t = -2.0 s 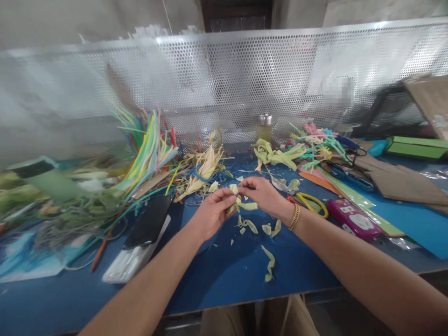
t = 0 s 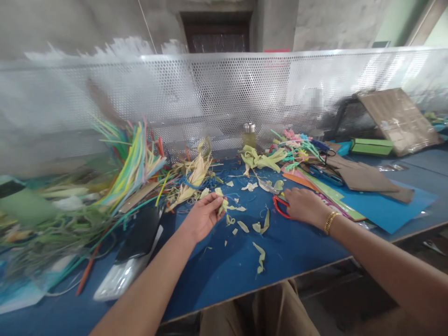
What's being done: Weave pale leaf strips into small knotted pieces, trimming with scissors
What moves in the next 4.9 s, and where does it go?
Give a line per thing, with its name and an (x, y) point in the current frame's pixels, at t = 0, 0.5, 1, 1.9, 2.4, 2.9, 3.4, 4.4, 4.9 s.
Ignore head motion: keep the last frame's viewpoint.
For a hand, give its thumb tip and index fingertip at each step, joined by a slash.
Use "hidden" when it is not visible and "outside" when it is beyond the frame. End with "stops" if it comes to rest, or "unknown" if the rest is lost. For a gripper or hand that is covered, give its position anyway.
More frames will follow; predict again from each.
scissors with red and yellow handles: (281, 196) (281, 196) (279, 196) (253, 229) (253, 231) (266, 213) (265, 193) (259, 200) (257, 199)
small knotted pale leaf piece: (221, 199) (217, 197) (220, 196) (220, 194) (215, 195) (216, 198) (216, 201) (218, 204) (218, 208)
left hand: (226, 201)/(219, 201) (222, 197)/(215, 197) (223, 197)/(215, 193) (222, 196)/(214, 190) (220, 195)/(211, 192) (220, 198)/(213, 193) (216, 196)/(213, 193) (219, 198)/(213, 194) (222, 201)/(215, 197)

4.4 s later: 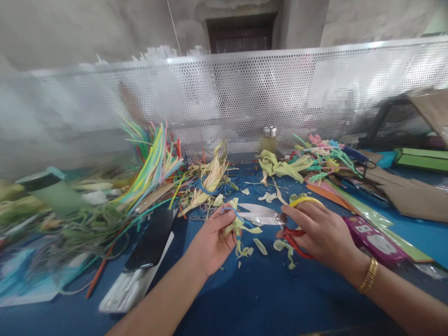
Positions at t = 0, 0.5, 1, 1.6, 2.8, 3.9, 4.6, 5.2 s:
scissors with red and yellow handles: (284, 220) (283, 219) (280, 220) (277, 222) (279, 223) (274, 223) (273, 224) (293, 196)
small knotted pale leaf piece: (235, 220) (235, 226) (236, 226) (237, 226) (239, 222) (237, 230) (236, 230) (236, 214)
left hand: (237, 214)/(230, 207) (240, 217)/(232, 210) (242, 220)/(233, 211) (241, 222)/(230, 212) (241, 215)/(230, 211) (245, 219)/(233, 213) (244, 224)/(233, 213) (239, 211)/(231, 207)
right hand: (283, 230)/(282, 212) (284, 226)/(280, 209) (277, 232)/(273, 211) (270, 241)/(268, 212) (268, 236)/(273, 222) (269, 229)/(269, 216) (268, 230)/(270, 216) (287, 203)/(293, 194)

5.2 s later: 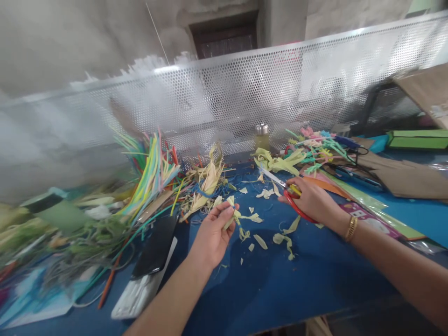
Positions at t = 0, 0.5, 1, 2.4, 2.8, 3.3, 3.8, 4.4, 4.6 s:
scissors with red and yellow handles: (287, 189) (307, 204) (307, 204) (307, 204) (307, 204) (307, 204) (307, 204) (297, 199) (298, 201)
small knotted pale leaf piece: (233, 213) (234, 210) (233, 207) (245, 204) (242, 206) (239, 203) (245, 214) (236, 206) (236, 206)
left hand: (235, 210)/(228, 206) (241, 212)/(230, 202) (239, 201)/(229, 211) (245, 205)/(241, 203) (245, 204)/(239, 209) (245, 204)/(242, 208) (246, 204)/(249, 208) (240, 204)/(234, 203) (240, 205)/(234, 203)
right hand: (282, 197)/(288, 187) (256, 217)/(255, 204) (243, 211)/(241, 214) (252, 204)/(253, 207) (247, 209)/(252, 213) (244, 205)/(248, 205) (248, 200)/(253, 207) (304, 203)/(304, 199) (304, 207)/(306, 200)

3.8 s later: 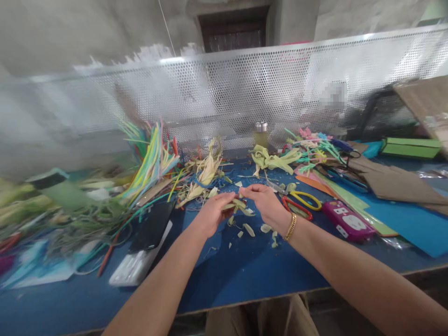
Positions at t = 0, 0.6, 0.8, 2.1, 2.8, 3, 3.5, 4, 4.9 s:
scissors with red and yellow handles: (289, 196) (286, 195) (287, 196) (254, 207) (253, 208) (260, 193) (267, 197) (273, 203) (273, 203)
small knotted pale leaf piece: (235, 203) (228, 196) (228, 196) (224, 200) (224, 201) (226, 198) (229, 194) (232, 195) (232, 199)
left hand: (238, 194)/(240, 198) (232, 194)/(226, 193) (232, 194)/(226, 193) (230, 193)/(228, 193) (230, 191)/(227, 193) (228, 191)/(228, 189) (228, 194)/(225, 188) (226, 186)/(231, 191) (238, 199)/(230, 201)
right hand: (239, 190)/(243, 197) (292, 198)/(293, 195) (292, 202)/(294, 196) (248, 217)/(252, 211) (249, 217)/(258, 215) (253, 198)/(261, 199) (274, 201)/(274, 192) (233, 194)/(238, 196) (237, 194)/(245, 198)

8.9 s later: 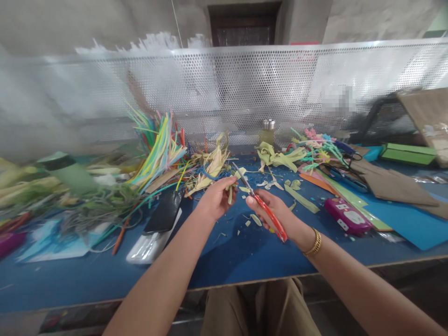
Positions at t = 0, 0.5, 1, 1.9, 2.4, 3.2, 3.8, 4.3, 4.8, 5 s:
scissors with red and yellow handles: (259, 201) (259, 200) (258, 200) (275, 178) (271, 185) (272, 181) (271, 183) (275, 191) (261, 205) (260, 204)
small knotted pale leaf piece: (233, 182) (233, 182) (232, 184) (244, 190) (245, 193) (245, 189) (244, 191) (233, 184) stops
left hand: (239, 178)/(234, 181) (239, 178)/(234, 181) (238, 178)/(233, 181) (249, 190)/(247, 181) (253, 195)/(250, 187) (250, 189)/(244, 183) (252, 190)/(247, 185) (241, 181)/(235, 176) stops
right hand: (247, 203)/(256, 208) (247, 202)/(258, 208) (245, 203)/(257, 209) (261, 188)/(264, 176) (256, 183)/(258, 190) (256, 187)/(260, 180) (251, 191)/(259, 183) (257, 200)/(264, 199) (247, 211)/(263, 211) (246, 209)/(264, 211)

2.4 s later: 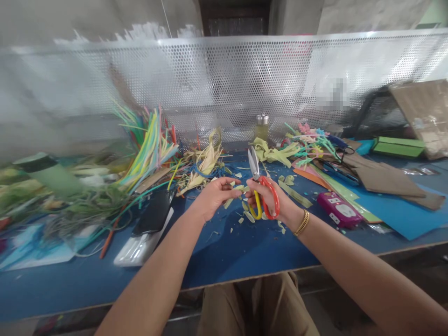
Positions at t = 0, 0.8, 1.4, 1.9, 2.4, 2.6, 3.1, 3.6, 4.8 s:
scissors with red and yellow handles: (259, 182) (260, 178) (258, 181) (264, 189) (252, 202) (251, 202) (249, 201) (263, 178) (263, 171)
small knotted pale leaf piece: (237, 190) (237, 187) (235, 189) (224, 182) (222, 181) (223, 181) (224, 180) (229, 182) (240, 183)
left hand: (244, 192)/(241, 184) (242, 186)/(236, 181) (244, 187)/(239, 182) (232, 178)/(226, 173) (228, 176)/(222, 172) (228, 176)/(223, 174) (228, 176)/(223, 173) (233, 177)/(225, 173) (243, 192)/(237, 193)
right hand: (246, 180)/(250, 187) (247, 184)/(251, 177) (243, 188)/(250, 179) (248, 197)/(256, 196) (238, 209)/(254, 208) (236, 207)/(255, 208) (235, 205)/(254, 209) (246, 185)/(254, 179) (248, 177)/(254, 170)

